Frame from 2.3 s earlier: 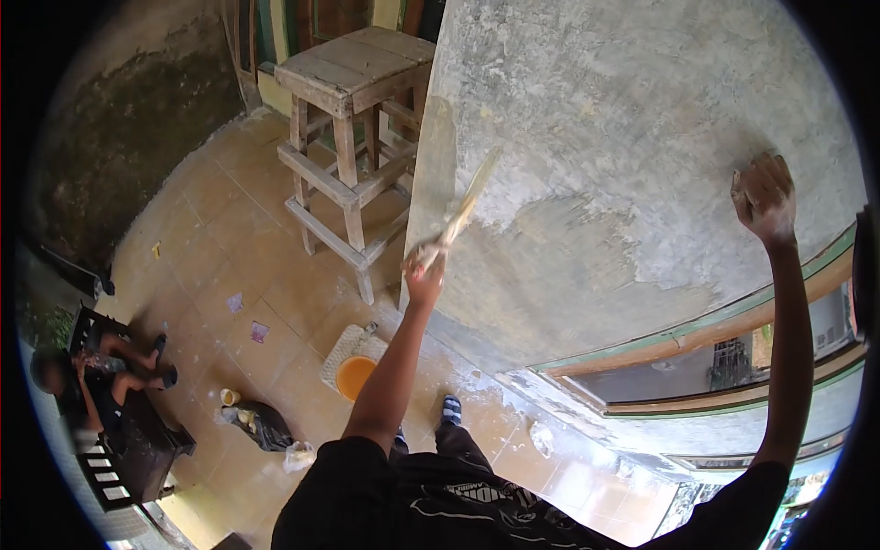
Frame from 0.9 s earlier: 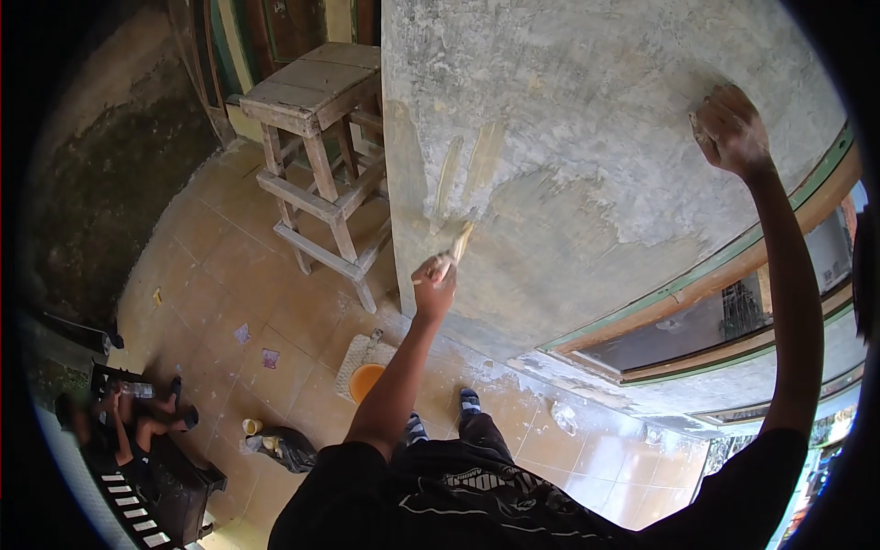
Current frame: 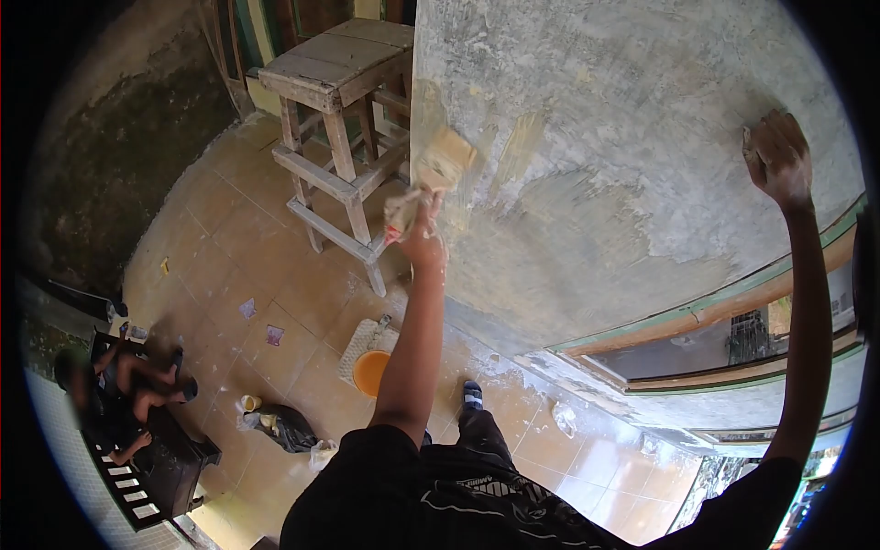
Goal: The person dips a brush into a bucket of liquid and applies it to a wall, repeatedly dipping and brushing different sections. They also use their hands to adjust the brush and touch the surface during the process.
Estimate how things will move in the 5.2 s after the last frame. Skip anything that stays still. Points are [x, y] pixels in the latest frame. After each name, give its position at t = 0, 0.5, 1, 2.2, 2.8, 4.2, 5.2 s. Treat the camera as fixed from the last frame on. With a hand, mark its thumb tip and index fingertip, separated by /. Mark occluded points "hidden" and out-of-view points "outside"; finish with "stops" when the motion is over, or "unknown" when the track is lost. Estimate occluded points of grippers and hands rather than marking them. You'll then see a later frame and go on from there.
paintbrush with red-tipped handle: [432, 179] [425, 168] [452, 225] [465, 177] [479, 178] [466, 205] [495, 219]
left hand: [424, 200]/[416, 201] [425, 175]/[420, 181] [457, 221]/[454, 219] [461, 197]/[464, 186] [473, 200]/[477, 190] [466, 206]/[469, 198] [488, 261]/[498, 255]

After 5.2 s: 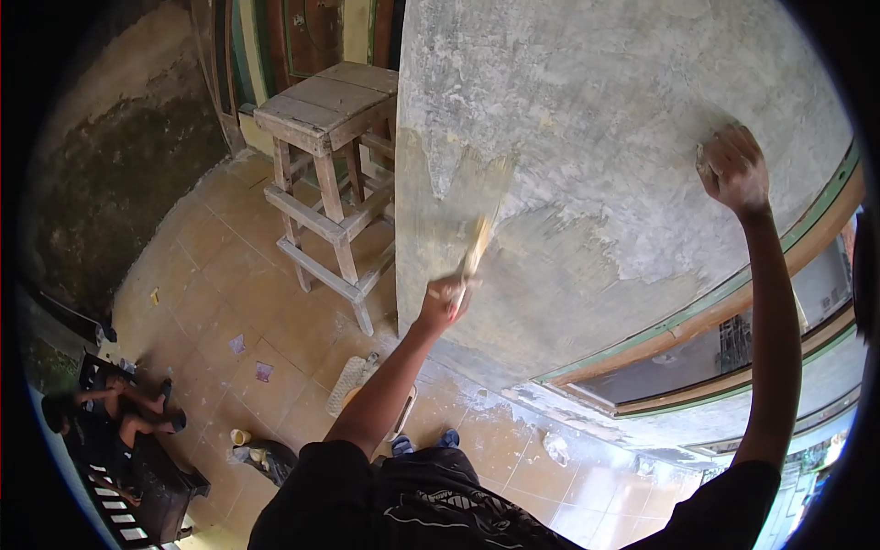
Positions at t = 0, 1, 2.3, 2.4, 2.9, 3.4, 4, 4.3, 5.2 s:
paintbrush with red-tipped handle: [473, 256] [493, 209] [457, 196] [459, 255] [458, 231] [487, 210] [522, 179] [483, 264] [474, 251]
left hand: [468, 294]/[476, 289] [493, 235]/[497, 232] [465, 219]/[467, 221] [458, 277]/[462, 275] [458, 256]/[462, 255] [484, 246]/[483, 247] [519, 212]/[521, 203] [485, 278]/[486, 279] [480, 249]/[475, 240]

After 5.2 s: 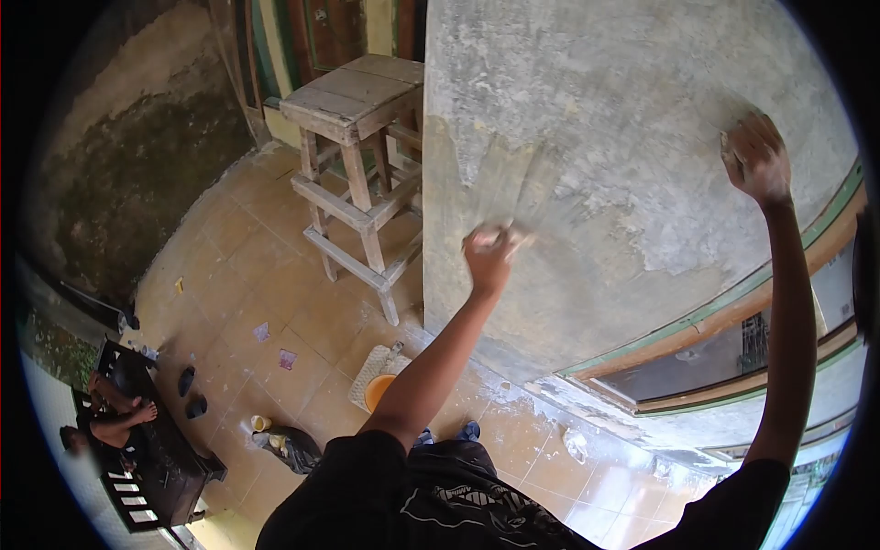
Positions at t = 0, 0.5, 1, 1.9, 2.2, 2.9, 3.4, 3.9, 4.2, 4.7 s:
paintbrush with red-tipped handle: [502, 238] [488, 289] [485, 211] [450, 251] [431, 127] [430, 93] [452, 132] [442, 197] [452, 163] [446, 120]
left hand: [508, 236]/[503, 227] [489, 295]/[490, 295] [482, 234]/[484, 228] [451, 252]/[453, 250] [440, 162]/[436, 152] [435, 141]/[429, 119] [457, 147]/[460, 134] [446, 207]/[438, 193] [442, 201]/[444, 186] [441, 160]/[448, 146]

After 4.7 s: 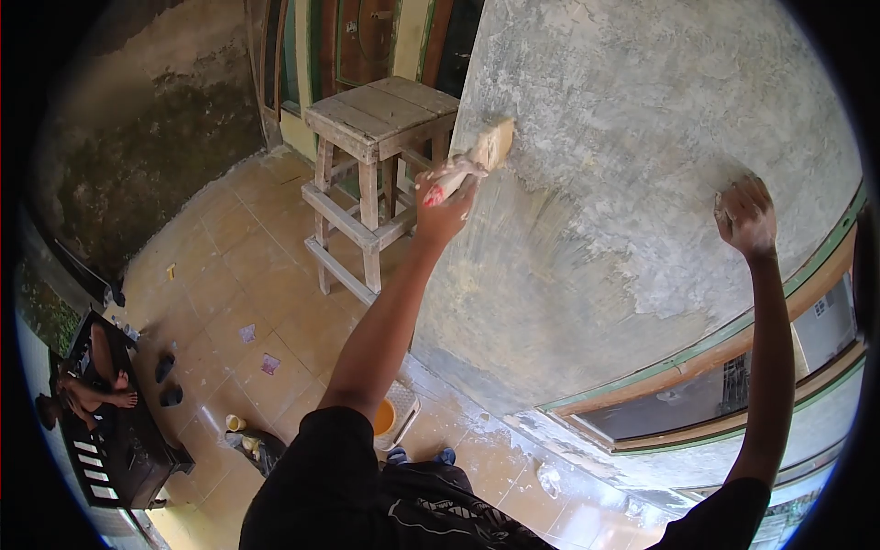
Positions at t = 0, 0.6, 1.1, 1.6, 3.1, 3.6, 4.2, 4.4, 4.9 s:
paintbrush with red-tipped handle: [476, 157] [460, 146] [478, 257] [496, 322] [591, 234] [544, 314] [522, 329] [559, 223] [574, 260]
left hand: [465, 193]/[476, 182] [458, 170]/[458, 164] [479, 253]/[475, 250] [504, 320]/[500, 322] [594, 256]/[579, 239] [545, 314]/[537, 304] [521, 322]/[513, 319] [551, 227]/[551, 223] [583, 268]/[564, 258]
right hand: [724, 196]/[732, 203] [724, 197]/[730, 198] [725, 199]/[729, 199] [726, 197]/[731, 201] [761, 212]/[767, 207] [758, 212]/[763, 205] [759, 209]/[766, 209] [758, 211]/[764, 210] [755, 207]/[760, 205]

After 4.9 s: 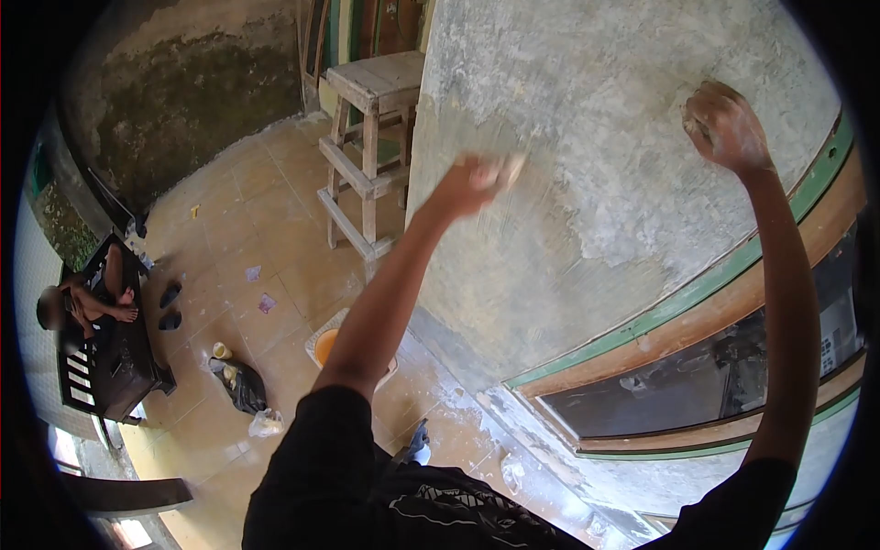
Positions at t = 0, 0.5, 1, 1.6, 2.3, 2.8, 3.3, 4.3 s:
paintbrush with red-tipped handle: [498, 175] [452, 232] [483, 201] [496, 177] [512, 215] [463, 129] [508, 244] [527, 291]
left hand: [502, 180]/[491, 175] [461, 233]/[460, 236] [473, 217]/[471, 212] [482, 195]/[479, 191] [499, 235]/[495, 235] [464, 140]/[459, 132] [513, 247]/[510, 251] [532, 285]/[531, 288]
right hand: [695, 119]/[699, 114] [697, 118]/[701, 113] [694, 117]/[700, 113] [697, 120]/[699, 115] [727, 228]/[730, 220] [731, 226]/[735, 223] stops

